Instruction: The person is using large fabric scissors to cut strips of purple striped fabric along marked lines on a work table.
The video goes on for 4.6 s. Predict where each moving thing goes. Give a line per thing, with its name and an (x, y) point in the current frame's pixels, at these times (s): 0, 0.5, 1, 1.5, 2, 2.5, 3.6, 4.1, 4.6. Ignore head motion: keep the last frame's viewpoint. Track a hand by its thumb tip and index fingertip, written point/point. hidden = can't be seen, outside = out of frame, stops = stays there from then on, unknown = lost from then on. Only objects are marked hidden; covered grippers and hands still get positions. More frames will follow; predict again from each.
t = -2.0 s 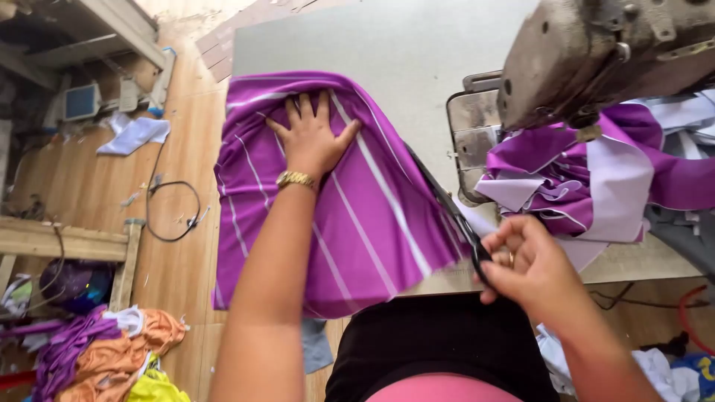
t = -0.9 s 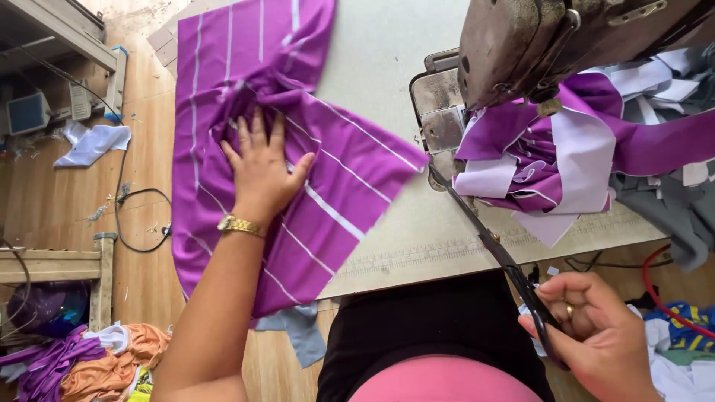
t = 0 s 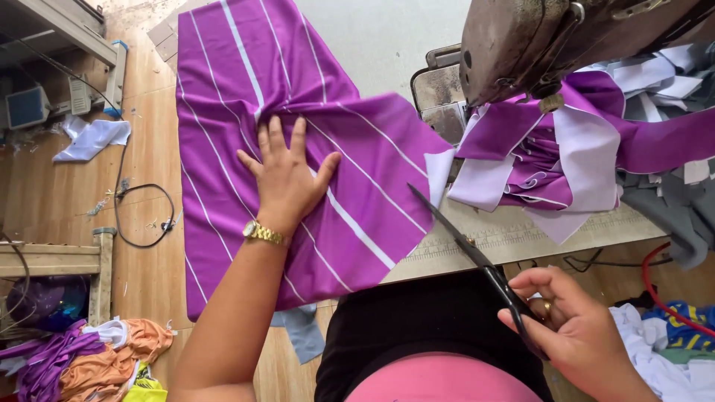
large black fabric scissors: (475, 255) (520, 282) (524, 302) (488, 304) (485, 302) (476, 287) (441, 254) (497, 268) (443, 208)
purple fabric with white stripes: (293, 168) (301, 166) (295, 173) (294, 183) (294, 186) (294, 183) (294, 182) (296, 185) (288, 203)
left hand: (338, 153)/(301, 118) (355, 208)/(353, 160) (377, 233)/(337, 163) (372, 252)/(334, 177) (376, 255)/(329, 179) (379, 256)/(324, 180) (378, 257)/(321, 181) (397, 273)/(351, 193) (309, 138)/(272, 111)
right hand: (506, 317)/(515, 289) (534, 347)/(544, 346) (557, 375)/(551, 376) (525, 374)/(528, 372) (521, 370)/(537, 375) (510, 350)/(536, 360) (468, 303)/(495, 319) (531, 346)/(546, 342) (449, 277)/(463, 253)

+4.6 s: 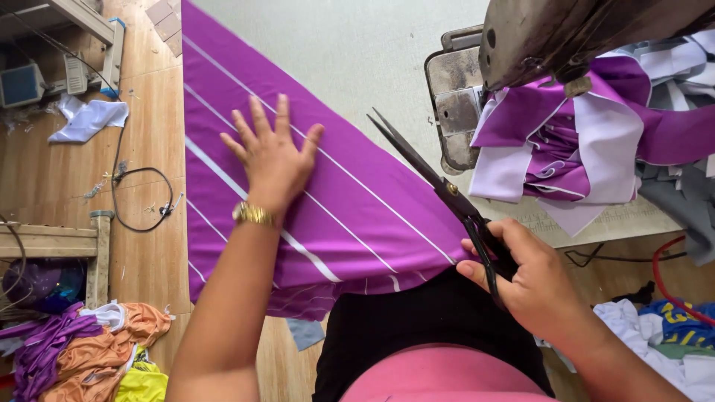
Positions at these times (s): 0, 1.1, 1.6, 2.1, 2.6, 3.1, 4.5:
large black fabric scissors: (456, 199) (504, 215) (509, 309) (523, 319) (498, 316) (492, 298) (501, 304)
purple fabric with white stripes: (296, 190) (326, 152) (329, 159) (324, 168) (327, 170) (326, 171) (320, 170)
left hand: (318, 123)/(280, 94) (341, 121)/(326, 95) (395, 223)/(361, 156) (394, 228)/(350, 162) (396, 241)/(347, 170) (401, 250)/(349, 177) (389, 250)/(353, 188)
right hand: (460, 269)/(474, 245) (512, 281)/(508, 268) (544, 382)/(548, 388) (554, 399)/outside (529, 394)/(537, 395) (511, 366)/(531, 379) (531, 375)/(555, 389)

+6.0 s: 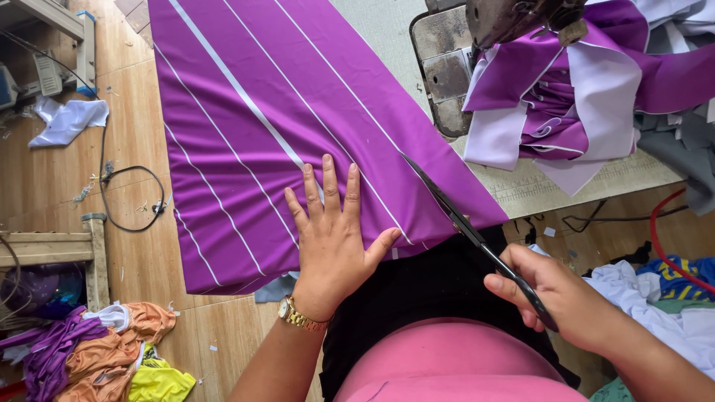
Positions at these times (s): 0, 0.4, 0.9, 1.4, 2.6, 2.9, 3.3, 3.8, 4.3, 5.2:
large black fabric scissors: (464, 227) (466, 228) (473, 244) (473, 243) (453, 206) (447, 193) (442, 184) (434, 174) (431, 166) (419, 157)
purple fabric with white stripes: (311, 151) (308, 144) (315, 144) (315, 143) (316, 143) (313, 148) (309, 145) (305, 149) (293, 150) (287, 152)
left hand: (401, 230)/(352, 165) (318, 142)/(281, 87) (358, 176)/(318, 119) (368, 195)/(327, 136) (398, 220)/(362, 152) (398, 220)/(361, 154) (400, 220)/(363, 154) (402, 222)/(398, 163) (450, 234)/(428, 170) (452, 245)/(439, 187)
right hand: (489, 279)/(514, 290) (490, 284)/(518, 297) (501, 305)/(520, 316) (498, 303)/(516, 312) (470, 253)/(502, 266) (468, 238)/(499, 257) (458, 223)/(490, 243) (446, 213)/(480, 230) (455, 198)/(477, 216) (435, 190)/(458, 209)

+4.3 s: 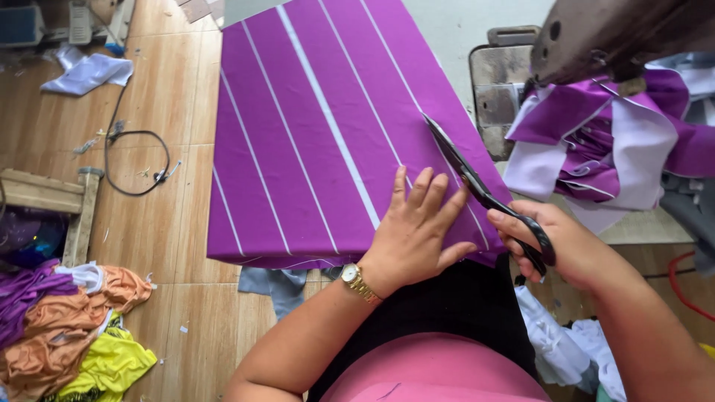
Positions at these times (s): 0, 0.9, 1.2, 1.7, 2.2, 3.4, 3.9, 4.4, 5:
large black fabric scissors: (470, 181) (459, 170) (451, 152) (447, 139) (443, 129) (410, 71) (397, 43) (387, 21) (386, 74)
purple fabric with white stripes: (341, 140) (335, 141) (334, 141) (335, 141) (336, 138) (340, 136) (339, 135) (338, 136) (337, 163)
left hand: (475, 249)/(466, 185) (475, 260)/(473, 202) (473, 263)/(474, 200) (472, 266)/(475, 204) (474, 266)/(478, 204) (475, 269)/(484, 206) (474, 271)/(485, 207) (474, 273)/(484, 208) (486, 245)/(494, 244)
right hand: (489, 215)/(505, 236) (470, 204)/(487, 226) (464, 180)/(477, 206) (455, 158)/(471, 188) (454, 157)/(471, 179) (411, 88)/(430, 117) (394, 57)/(417, 83) (379, 33)/(404, 55) (370, 92)/(387, 102)

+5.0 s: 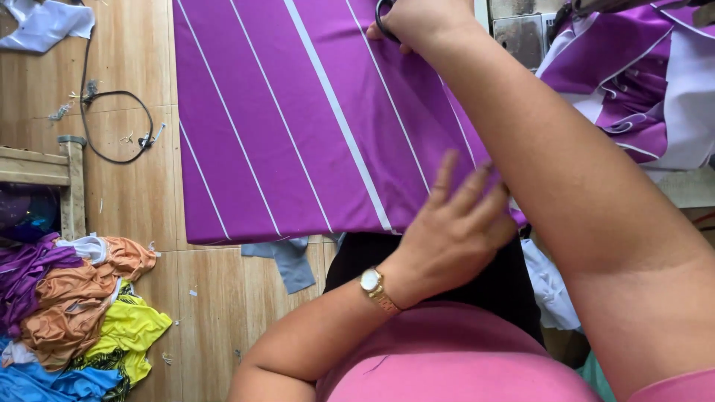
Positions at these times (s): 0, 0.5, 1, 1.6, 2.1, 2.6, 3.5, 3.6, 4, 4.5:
large black fabric scissors: (383, 9) (384, 14) outside (494, 148) (556, 258) (577, 286) (545, 269) (536, 265) (526, 256) (523, 250)
purple fabric with white stripes: (330, 123) (330, 123) (330, 123) (337, 108) (344, 114) (336, 114) (339, 114) stops
purple and white fabric strip: hidden (434, 268) (409, 277) stops
left hand: (502, 220)/(511, 218) (378, 306)/(370, 312) (376, 176)/(346, 114) (416, 119)/(376, 53) (391, 82)/(353, 33) (412, 144)/(365, 74) (403, 167)/(366, 88) (402, 167)/(365, 89) (403, 168)/(365, 89) (428, 198)/(394, 119)
right hand: (364, 34)/(385, 46) (363, 25)/(394, 34) (370, 24)/(406, 17) (498, 227)/(513, 222) (577, 323)/(563, 329) (599, 355)/(589, 360) (572, 336)/(565, 342) (566, 335)/(561, 341) (549, 325)/(566, 333) (546, 317)/(551, 331)

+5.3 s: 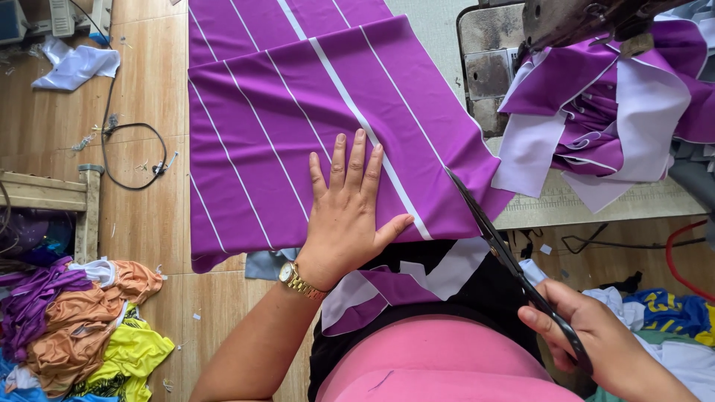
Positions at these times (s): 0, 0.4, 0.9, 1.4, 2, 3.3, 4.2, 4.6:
large black fabric scissors: (500, 250) (489, 233) (481, 215) (473, 199) (497, 247) (538, 287) (483, 264) (521, 263)
left hand: (413, 218)/(379, 144) (415, 220)/(381, 146) (416, 221)/(381, 146) (418, 225)/(405, 158) (358, 117)/(330, 64) (388, 100)/(357, 47) (352, 109)/(320, 58) (387, 146)/(384, 93)
right hand: (522, 314)/(547, 325) (508, 288)/(536, 304) (502, 271)/(528, 283) (489, 251)/(520, 272) (522, 312)/(552, 324) (575, 372)/(581, 337) (504, 332)/(513, 337) (532, 325)/(533, 338)

